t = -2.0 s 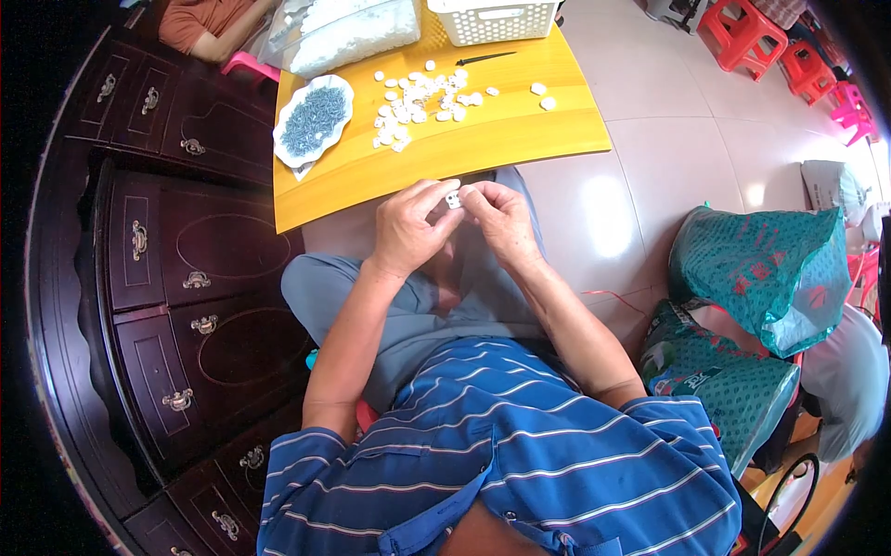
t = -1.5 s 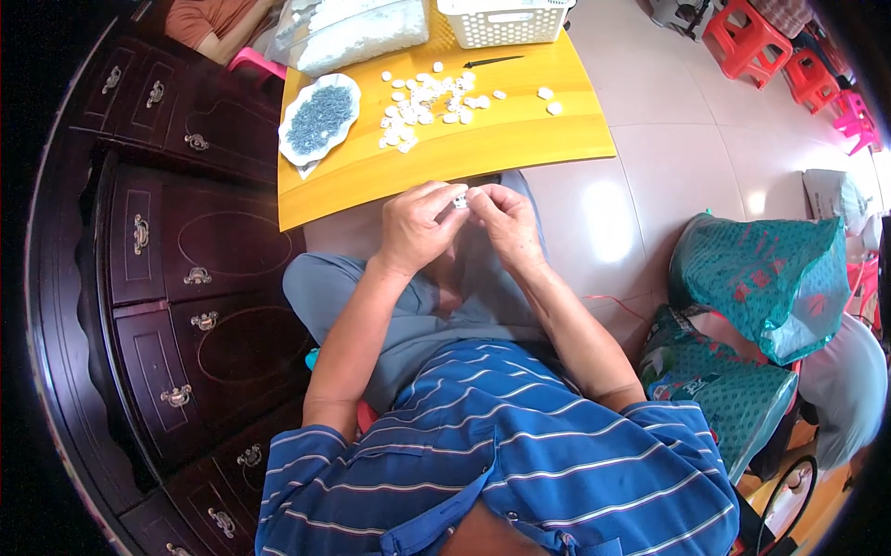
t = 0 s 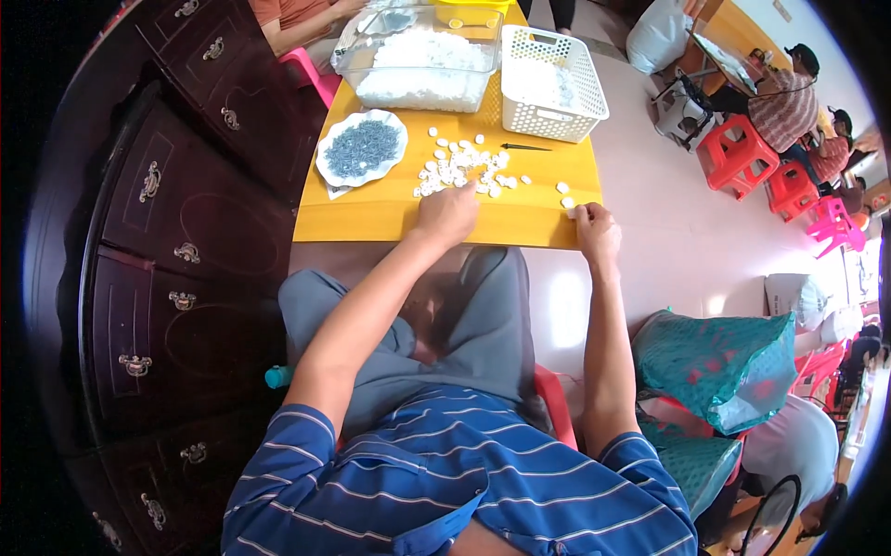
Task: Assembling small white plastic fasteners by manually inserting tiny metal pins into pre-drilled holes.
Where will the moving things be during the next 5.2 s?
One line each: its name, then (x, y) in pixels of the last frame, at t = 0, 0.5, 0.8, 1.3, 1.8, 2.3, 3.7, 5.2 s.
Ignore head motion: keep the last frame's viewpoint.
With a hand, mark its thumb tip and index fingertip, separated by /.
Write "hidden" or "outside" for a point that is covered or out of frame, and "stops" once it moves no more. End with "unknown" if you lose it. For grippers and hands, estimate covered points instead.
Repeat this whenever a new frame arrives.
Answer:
left hand: (473, 203)/(471, 184) (464, 226)/(461, 211) (460, 245)/(458, 234) (474, 267)/(472, 262) (472, 269)/(476, 265) (464, 270)/(463, 273) (435, 307)/(436, 312) (449, 284)/(449, 286)
right hand: (580, 205)/(581, 213) (582, 209)/(583, 211) (532, 242)/(535, 239) (488, 264)/(480, 268) (480, 268)/(477, 274) (474, 273)/(475, 276) (472, 206)/(472, 198) (464, 282)/(459, 283)

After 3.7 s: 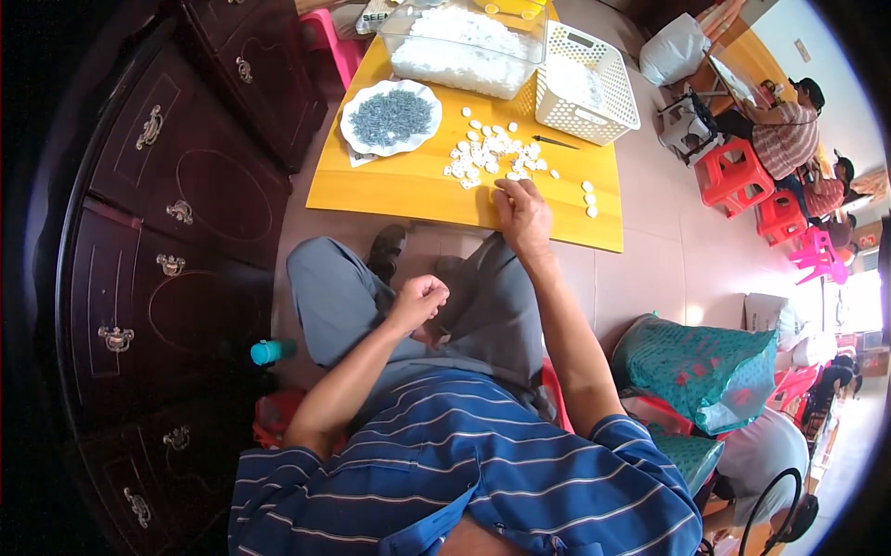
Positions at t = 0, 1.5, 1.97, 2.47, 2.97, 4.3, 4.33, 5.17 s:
white plastic fastener half: (501, 183) hidden (489, 264) (485, 264) (483, 266) (500, 255) stops
white plastic piece with holes: hidden hidden hidden hidden (455, 183) (466, 192) (467, 194) (460, 201)
tiny metal pin: hidden hidden (482, 262) (483, 261) hidden (494, 250) stops
left hand: (445, 290)/(446, 296) (471, 269)/(470, 271) (472, 259)/(474, 260) (475, 263)/(475, 264) (475, 264)/(473, 266) (462, 222)/(460, 194) (462, 222)/(460, 194) (456, 201)/(452, 194)
right hand: (501, 193)/(501, 185) (486, 268)/(479, 269) (493, 263)/(485, 264) (490, 262)/(485, 263) (487, 266)/(483, 267) (505, 253)/(500, 254) stops

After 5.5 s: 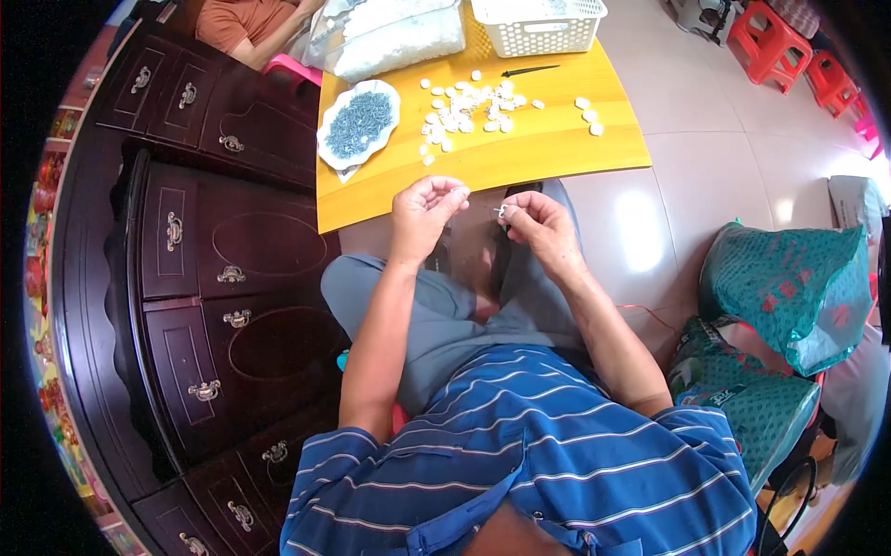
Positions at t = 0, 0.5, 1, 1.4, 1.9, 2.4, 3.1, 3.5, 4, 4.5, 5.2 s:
white plastic piece with holes: (461, 195) (480, 217) (478, 211) (475, 213) (483, 216) (485, 214) (494, 214) (495, 218) (493, 216) stops
left hand: (460, 191)/(461, 188) (480, 221)/(480, 205) (479, 215)/(479, 204) (476, 219)/(478, 202) (480, 223)/(482, 207) (482, 219)/(485, 205) (498, 226)/(496, 199) (499, 232)/(499, 205) (499, 230)/(499, 202) (498, 227)/(499, 203) (498, 223)/(494, 227)

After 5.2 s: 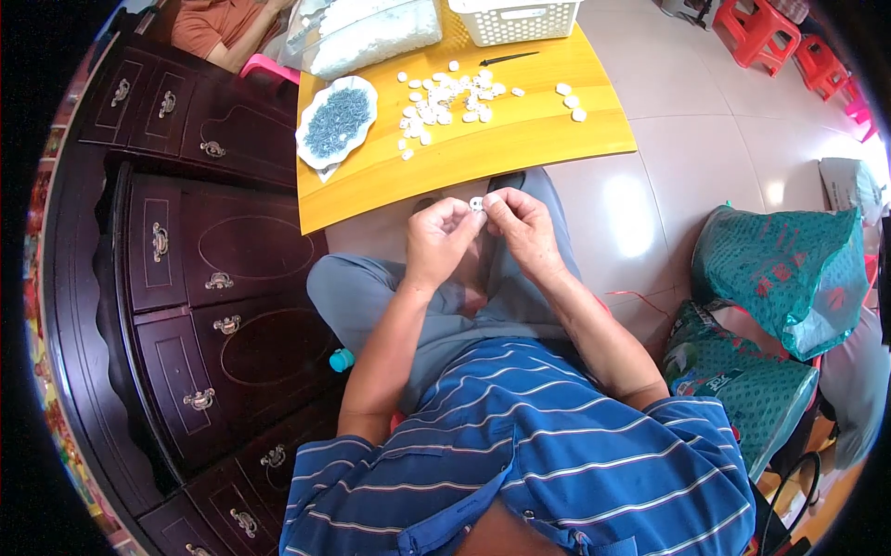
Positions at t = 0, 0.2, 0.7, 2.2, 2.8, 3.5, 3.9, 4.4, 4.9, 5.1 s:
white plastic fastener half: (477, 206) (478, 204) (475, 215) (476, 218) (477, 217) (476, 218) (482, 210) (495, 187) (566, 108) (566, 108)
white plastic piece with holes: (476, 202) (477, 202) (473, 209) (470, 217) (468, 216) (467, 217) (472, 213) hidden hidden hidden
left hand: (481, 215)/(477, 219) (482, 214)/(481, 220) (482, 225)/(470, 195) (479, 228)/(476, 205) (475, 229)/(475, 205) (476, 224)/(474, 206) (481, 219)/(481, 201) (488, 200)/(490, 189) (519, 139)/(514, 116) (503, 132)/(490, 108)
right hand: (486, 200)/(480, 211) (489, 198)/(482, 210) (483, 204)/(479, 217) (481, 208)/(476, 223) (478, 208)/(475, 222) (479, 210)/(475, 221) (485, 207)/(481, 217) (496, 193)/(490, 204) (521, 180)/(517, 189) (519, 179)/(515, 190)

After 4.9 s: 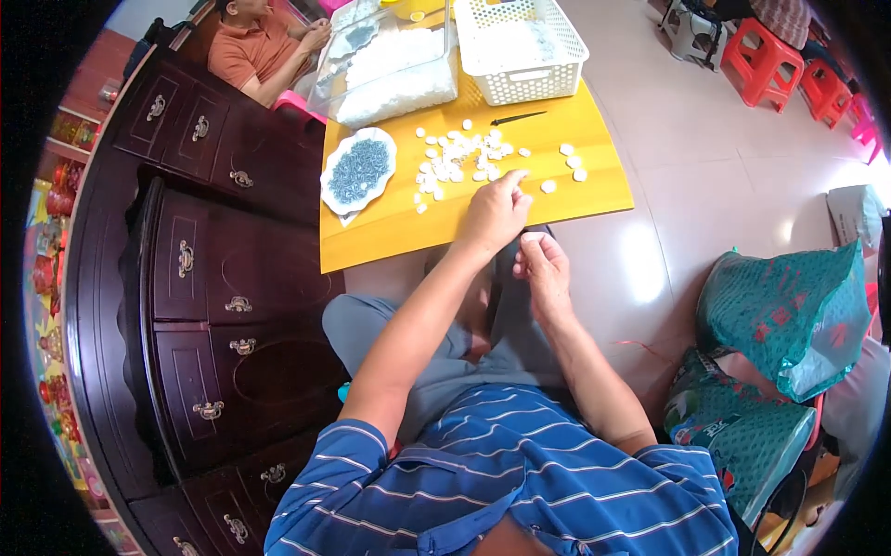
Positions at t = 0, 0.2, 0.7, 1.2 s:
left hand: (525, 196)/(522, 174) (511, 189)/(500, 166) (518, 193)/(507, 172) (516, 212)/(515, 193)

